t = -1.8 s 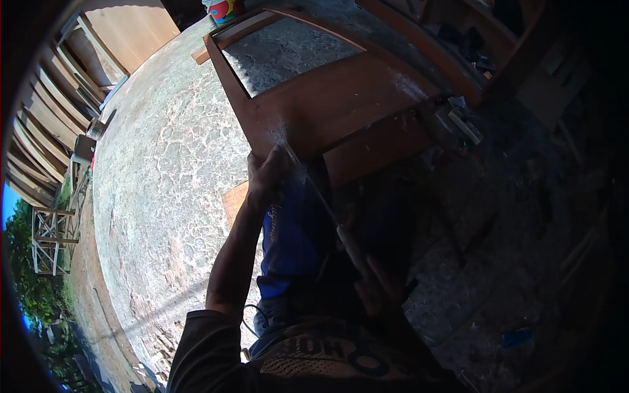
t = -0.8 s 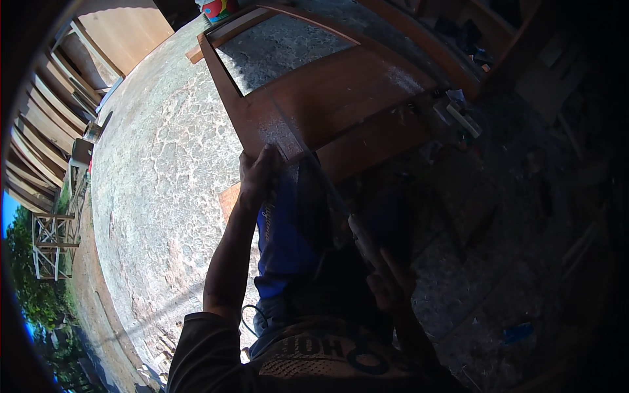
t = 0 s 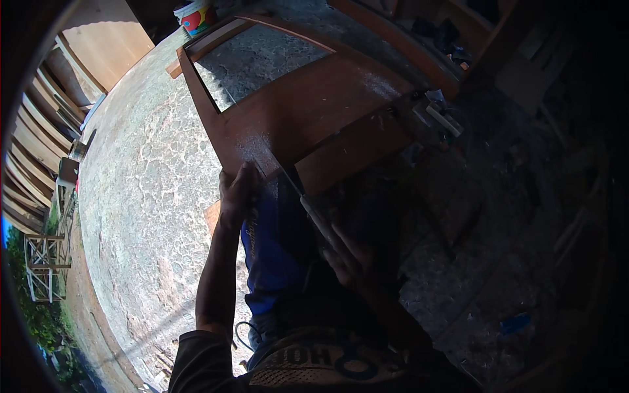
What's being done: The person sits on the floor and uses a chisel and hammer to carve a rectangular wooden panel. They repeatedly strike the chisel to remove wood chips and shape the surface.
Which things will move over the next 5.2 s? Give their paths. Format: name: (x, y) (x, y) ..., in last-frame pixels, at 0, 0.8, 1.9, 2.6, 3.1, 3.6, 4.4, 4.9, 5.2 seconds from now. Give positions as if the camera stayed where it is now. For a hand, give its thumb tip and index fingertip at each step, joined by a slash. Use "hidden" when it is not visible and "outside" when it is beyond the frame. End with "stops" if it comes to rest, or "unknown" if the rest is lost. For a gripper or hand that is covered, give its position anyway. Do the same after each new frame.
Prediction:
handsaw with wooden handle: (295, 187) (419, 144) (453, 261) (442, 240) (437, 249) stops
wooden cabinet door panel with open frame: (290, 103) (281, 101) (282, 142) (274, 140) (276, 130) (281, 135) (291, 134) (291, 134) (301, 125)
left hand: (249, 160)/(254, 179) (221, 159)/(229, 163) (224, 213)/(227, 213) (211, 186)/(202, 182) (303, 188)/(311, 156) (333, 183)/(328, 156) (325, 176)/(329, 155) stops
right hand: (326, 254)/(334, 227) (418, 272)/(437, 261) (420, 292)/(420, 282) (406, 233)/(408, 223) (366, 140)/(370, 132) (367, 145)/(372, 135) (369, 141)/(372, 135) (367, 154)/(378, 144) (362, 221)/(367, 213)

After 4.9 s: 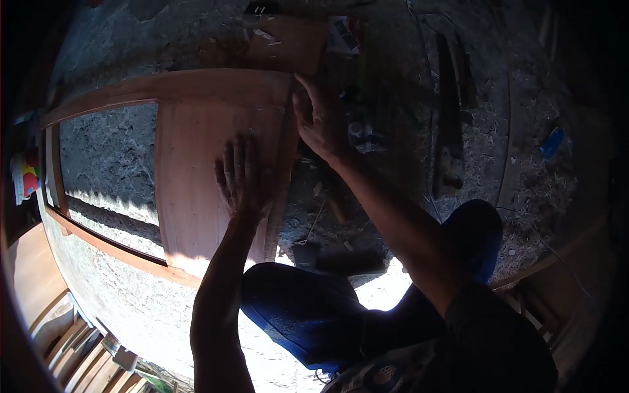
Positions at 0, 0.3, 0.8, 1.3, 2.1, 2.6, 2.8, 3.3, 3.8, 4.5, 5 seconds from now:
wooden cabinet door panel with open frame: (192, 172) (183, 144) stops
hatchet-style hammer with wooden handle: (324, 258) (324, 258) (324, 258) (324, 258) (324, 258) (324, 258) (324, 258) (321, 262) (343, 251) (390, 182) (390, 182)
left hand: (267, 166)/(247, 139) (273, 164)/(253, 138) (270, 174)/(253, 147) (271, 172)/(251, 144) (260, 168)/(244, 141) (263, 166)/(247, 137) (265, 165)/(249, 135) (270, 163)/(257, 133) (272, 158)/(256, 128) (257, 163)/(250, 133) (257, 165)/(252, 135)
right hand: (296, 96)/(297, 71) (359, 165)/(357, 154) (371, 188)/(400, 160) (375, 185)/(401, 152) (372, 226)/(388, 193) (382, 226)/(389, 190) (375, 217)/(389, 189) (329, 268)/(327, 252) (363, 258)/(352, 240) (466, 104)/(475, 100) (463, 100)/(470, 100)

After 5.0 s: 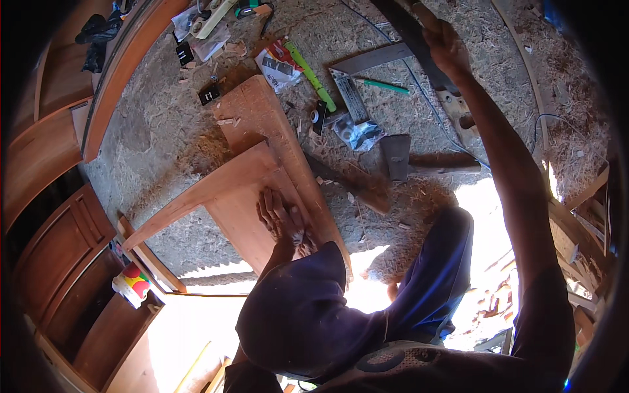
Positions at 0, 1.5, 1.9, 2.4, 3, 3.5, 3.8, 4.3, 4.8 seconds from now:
hatchet-style hammer with wooden handle: (408, 158) (413, 160) (411, 158) (409, 163) (309, 213) (138, 311) (208, 250) (228, 273) (138, 311)
chisel with thick wooden handle: (425, 17) (210, 222) (204, 221) (205, 204) (210, 194) (218, 196) (236, 191) (264, 185) (219, 199)
left hand: (294, 208)/(276, 192) (216, 201)/(206, 204) (211, 199)/(201, 202) (218, 181)/(208, 186) (225, 176)/(218, 180) (235, 167)/(225, 168) (242, 183)/(226, 176) (232, 166)/(225, 161) (244, 180)/(223, 170)
right hand: (423, 29)/(433, 21) (426, 182)/(427, 156) (419, 186)/(425, 156) (426, 188)/(427, 164) (335, 242)/(331, 215) (225, 312)/(174, 335) (270, 254)/(230, 241) (303, 280)/(251, 275) (256, 315)/(199, 321)

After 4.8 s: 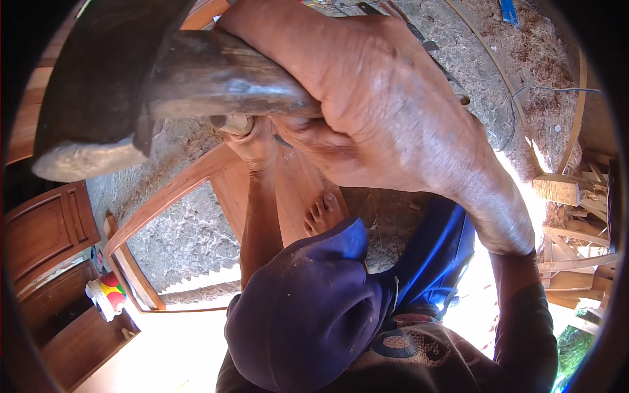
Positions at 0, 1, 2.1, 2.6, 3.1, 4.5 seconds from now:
hatchet-style hammer with wooden handle: (157, 79) (185, 107) (403, 139) (415, 131) (412, 131) (426, 99)
chisel with thick wooden handle: (239, 125) (230, 144) (370, 80) (366, 99) (361, 100) (362, 106)
left hand: (265, 112)/(248, 103) (256, 125)/(242, 121) (383, 100)/(378, 88) (376, 113)/(369, 105) (369, 114)/(364, 108) (368, 119)/(363, 108)
right hand: (300, 115)/(252, 63) (297, 137)/(247, 87) (384, 163)/(386, 152) (397, 149)/(401, 142) (394, 149)/(399, 143) (417, 122)/(420, 109)

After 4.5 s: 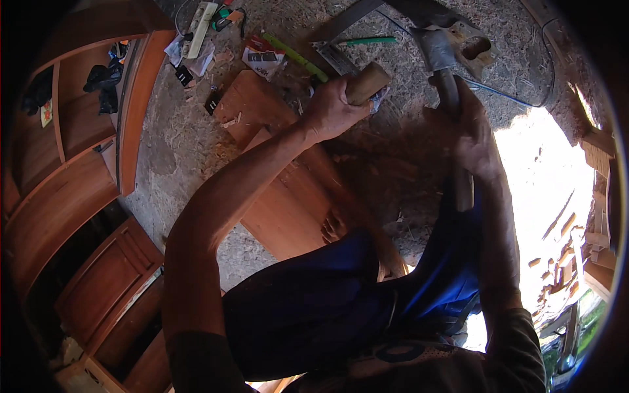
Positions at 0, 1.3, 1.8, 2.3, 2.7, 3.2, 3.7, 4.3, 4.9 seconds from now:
hatchet-style hammer with wooden handle: (441, 69) (438, 88) (483, 76) (404, 104) (424, 89) (398, 111) (427, 99) (409, 115) (413, 121)
chisel with thick wooden handle: (360, 87) (349, 91) (357, 92) (354, 98) (351, 97) (352, 101) (261, 141) (187, 165) (325, 84)
left hand: (371, 104)/(363, 89) (363, 106)/(354, 91) (366, 109)/(361, 93) (365, 111)/(361, 92) (367, 113)/(356, 95) (366, 116)/(359, 96) (284, 148)/(258, 132) (206, 151)/(198, 150) (349, 102)/(339, 90)
right hand: (432, 110)/(435, 85) (419, 128)/(424, 97) (430, 121)/(440, 91) (413, 137)/(412, 109) (413, 138)/(418, 107) (405, 142)/(404, 114) (415, 137)/(417, 117) (399, 150)/(404, 128) (399, 159)/(402, 135)

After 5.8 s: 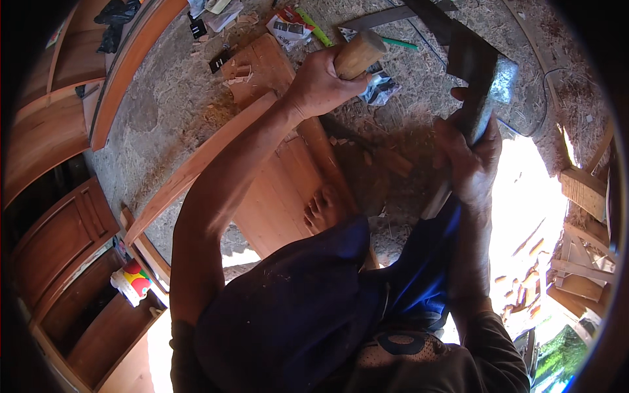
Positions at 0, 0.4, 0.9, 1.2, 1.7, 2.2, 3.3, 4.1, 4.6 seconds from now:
hatchet-style hammer with wooden handle: (482, 88) (454, 94) (451, 49) (422, 58) (424, 54) (429, 82) (436, 90) (436, 85) (418, 93)
chisel with thick wooden handle: (353, 59) (353, 60) (355, 56) (354, 62) (362, 61) (355, 75) (360, 76) (363, 84) (371, 85)
left hand: (369, 79)/(361, 68) (368, 81)/(361, 67) (368, 80)/(360, 67) (365, 80)/(358, 66) (373, 84)/(365, 65) (369, 93)/(362, 75) (373, 94)/(366, 72) (375, 99)/(366, 78) (380, 104)/(373, 83)
right hand: (441, 124)/(451, 92) (422, 131)/(430, 104) (430, 93)/(438, 68) (427, 96)/(429, 69) (421, 94)/(429, 70) (426, 122)/(429, 97) (424, 123)/(432, 95) (425, 125)/(429, 101) (416, 132)/(417, 110)

